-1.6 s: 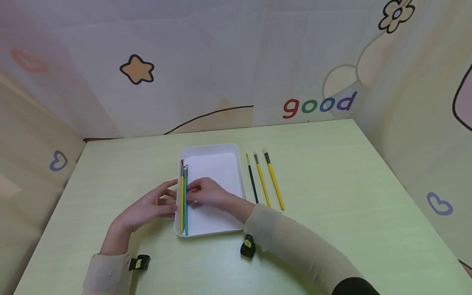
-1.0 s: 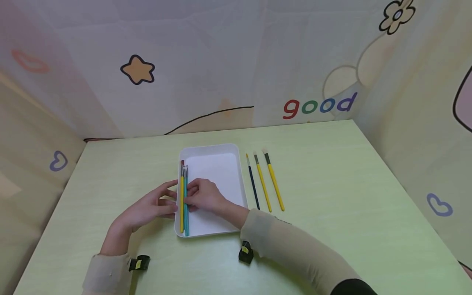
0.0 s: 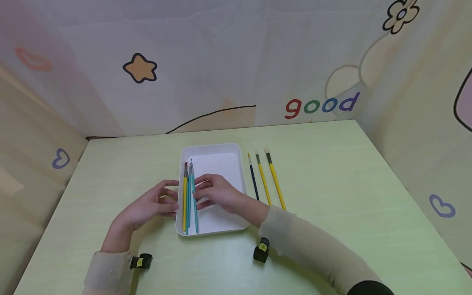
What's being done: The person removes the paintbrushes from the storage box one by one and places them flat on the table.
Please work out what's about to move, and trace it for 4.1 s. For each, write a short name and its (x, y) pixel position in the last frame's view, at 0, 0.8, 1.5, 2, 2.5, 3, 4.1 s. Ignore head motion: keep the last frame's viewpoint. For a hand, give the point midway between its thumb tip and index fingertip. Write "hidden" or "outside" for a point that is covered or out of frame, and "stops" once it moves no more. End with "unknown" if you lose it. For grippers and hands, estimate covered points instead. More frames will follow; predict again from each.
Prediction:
teal paintbrush: (195, 197) (220, 188) (261, 181) (284, 176) (287, 179) stops
right hand: (198, 186) (222, 177) (261, 171) (280, 168) (283, 172) (285, 172) (264, 162)

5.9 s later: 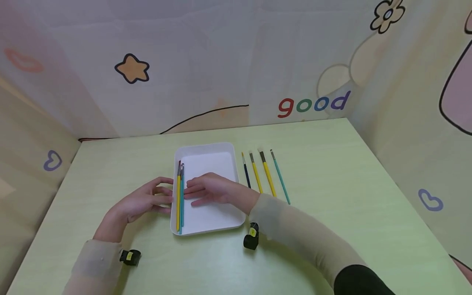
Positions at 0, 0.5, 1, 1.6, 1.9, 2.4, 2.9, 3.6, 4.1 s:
teal paintbrush with dark tip: (181, 202) (180, 201) (182, 199) (191, 195) (198, 194) (215, 189) (237, 186) (265, 179) (276, 177)
right hand: (192, 183) (188, 188) (186, 190) (194, 184) (200, 183) (216, 179) (237, 175) (262, 170) (272, 167)

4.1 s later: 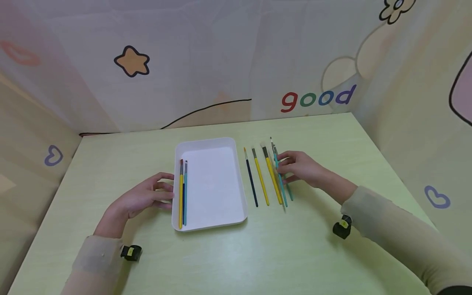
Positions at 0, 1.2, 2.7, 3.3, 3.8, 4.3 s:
teal paintbrush with dark tip: (279, 173) (293, 171) stops
right hand: (275, 163) (288, 163) (211, 178) (194, 188) (191, 188) (190, 188)

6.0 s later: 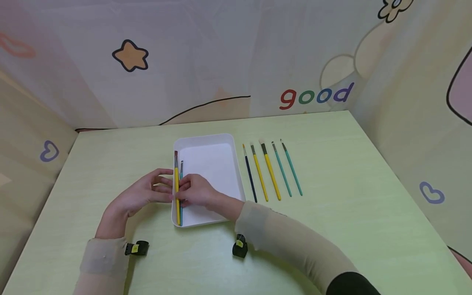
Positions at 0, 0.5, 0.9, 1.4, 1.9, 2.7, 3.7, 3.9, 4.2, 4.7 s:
yellow paintbrush with reddish-brown bristles: (177, 188) (180, 187) (188, 183) (208, 182) (232, 176) (270, 171) (301, 164) stops
right hand: (183, 188) (185, 187) (192, 183) (211, 182) (233, 176) (267, 170) (296, 163) (298, 164) stops

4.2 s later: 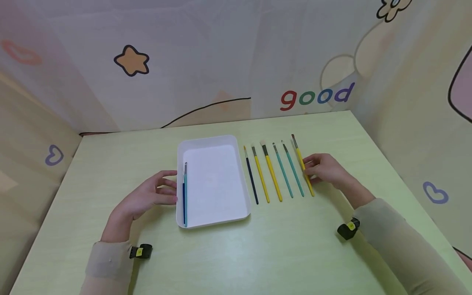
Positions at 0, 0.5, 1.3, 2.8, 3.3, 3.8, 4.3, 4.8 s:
right hand: (300, 166) (301, 167) (300, 166) (294, 160) (260, 162) (225, 173) (202, 182) (195, 180)

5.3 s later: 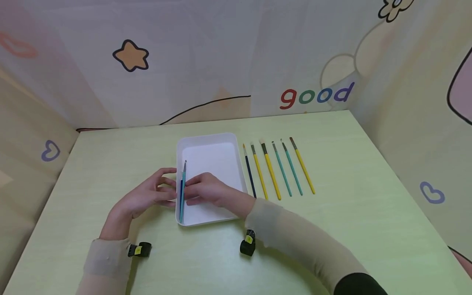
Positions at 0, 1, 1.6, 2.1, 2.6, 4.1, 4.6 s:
teal paintbrush with silver ferrule: (184, 192) (187, 189) (195, 186) (202, 184) (218, 179) (274, 165) (292, 162)
right hand: (189, 187) (190, 186) (197, 181) (204, 179) (219, 174) (271, 160) (287, 158)

